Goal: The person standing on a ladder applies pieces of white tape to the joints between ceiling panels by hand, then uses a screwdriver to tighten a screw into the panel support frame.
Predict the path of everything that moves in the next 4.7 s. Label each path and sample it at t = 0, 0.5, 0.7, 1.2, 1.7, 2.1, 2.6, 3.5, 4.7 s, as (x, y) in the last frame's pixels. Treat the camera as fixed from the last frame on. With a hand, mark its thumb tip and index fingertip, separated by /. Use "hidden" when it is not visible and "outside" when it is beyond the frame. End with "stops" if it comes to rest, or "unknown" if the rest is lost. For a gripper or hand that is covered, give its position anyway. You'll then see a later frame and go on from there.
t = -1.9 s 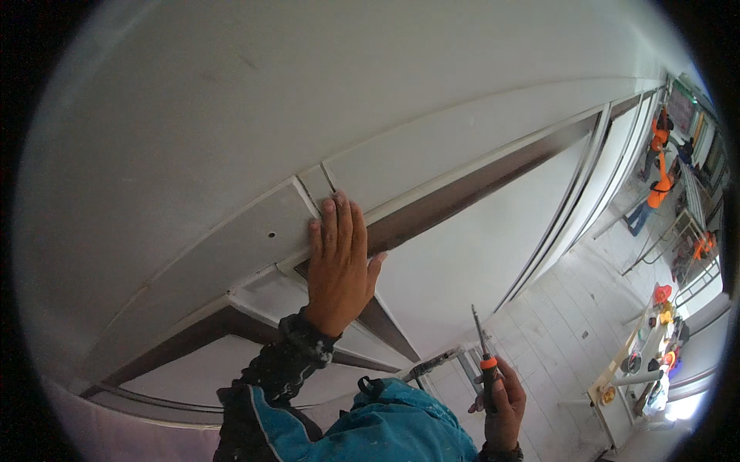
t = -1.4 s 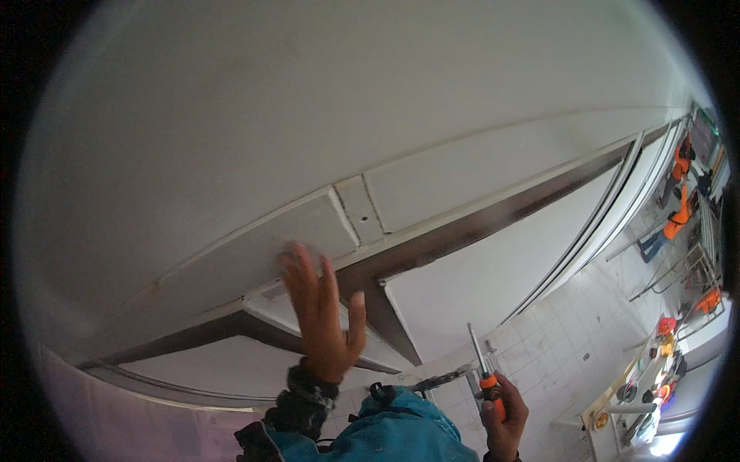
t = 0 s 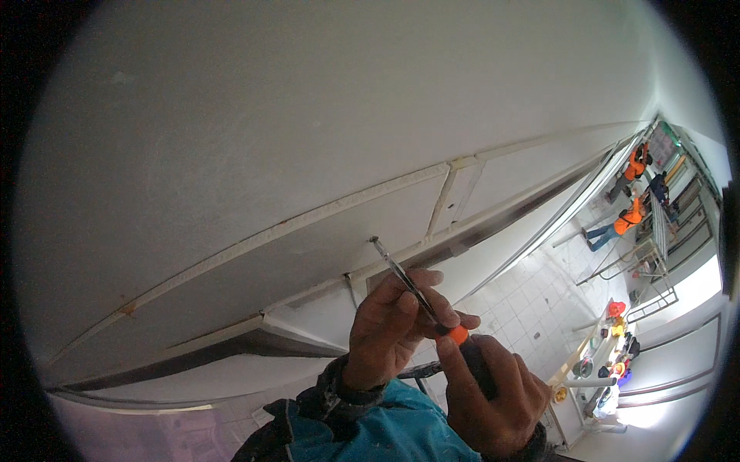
orange and black screwdriver: (456, 335) (448, 367) (442, 339) (458, 370) (440, 340) (442, 358) (442, 338) (508, 365) (525, 352)
dark-headed panel screw: (375, 240) (379, 248) (367, 232) (388, 248) (371, 231) (374, 240) (371, 239) (357, 244) (357, 244)
left hand: (400, 303)/(430, 266) (422, 346)/(448, 307) (399, 323)/(410, 292) (423, 328)/(435, 315) (392, 292)/(422, 284) (386, 310)/(422, 300) (397, 294)/(423, 281) (335, 251)/(326, 252) (388, 281)/(353, 242)
right hand: (460, 368)/(448, 337) (469, 397)/(479, 359) (464, 381)/(471, 342) (467, 407)/(456, 391) (472, 391)/(447, 377) (447, 415)/(443, 382) (458, 401)/(447, 384) (516, 387)/(510, 384) (525, 368)/(518, 367)

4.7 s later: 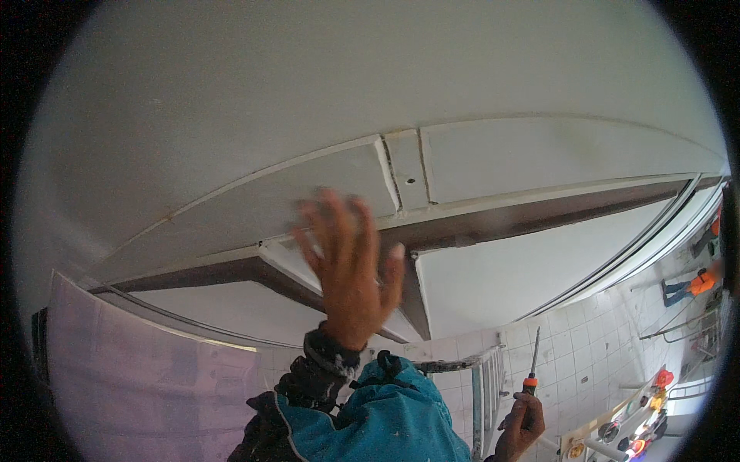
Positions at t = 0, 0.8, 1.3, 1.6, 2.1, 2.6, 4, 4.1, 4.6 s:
orange and black screwdriver: (531, 382) (521, 393) (520, 393) (512, 403) (514, 422) (514, 416) (501, 420) (496, 421) (436, 410)
left hand: (382, 247)/(345, 200) (455, 256)/(433, 193) (469, 314)/(477, 272) (508, 447)/(520, 446) outside outside (449, 392)/(458, 374) (448, 399)/(457, 381) (438, 411)/(440, 408)
right hand: (523, 400)/(518, 395) (511, 409)/(510, 402) (517, 407)/(520, 394) (500, 409)/(500, 401) (503, 421)/(513, 414) (501, 415)/(511, 409) (487, 420)/(493, 421) (483, 422)/(489, 422) (421, 439)/(444, 423)

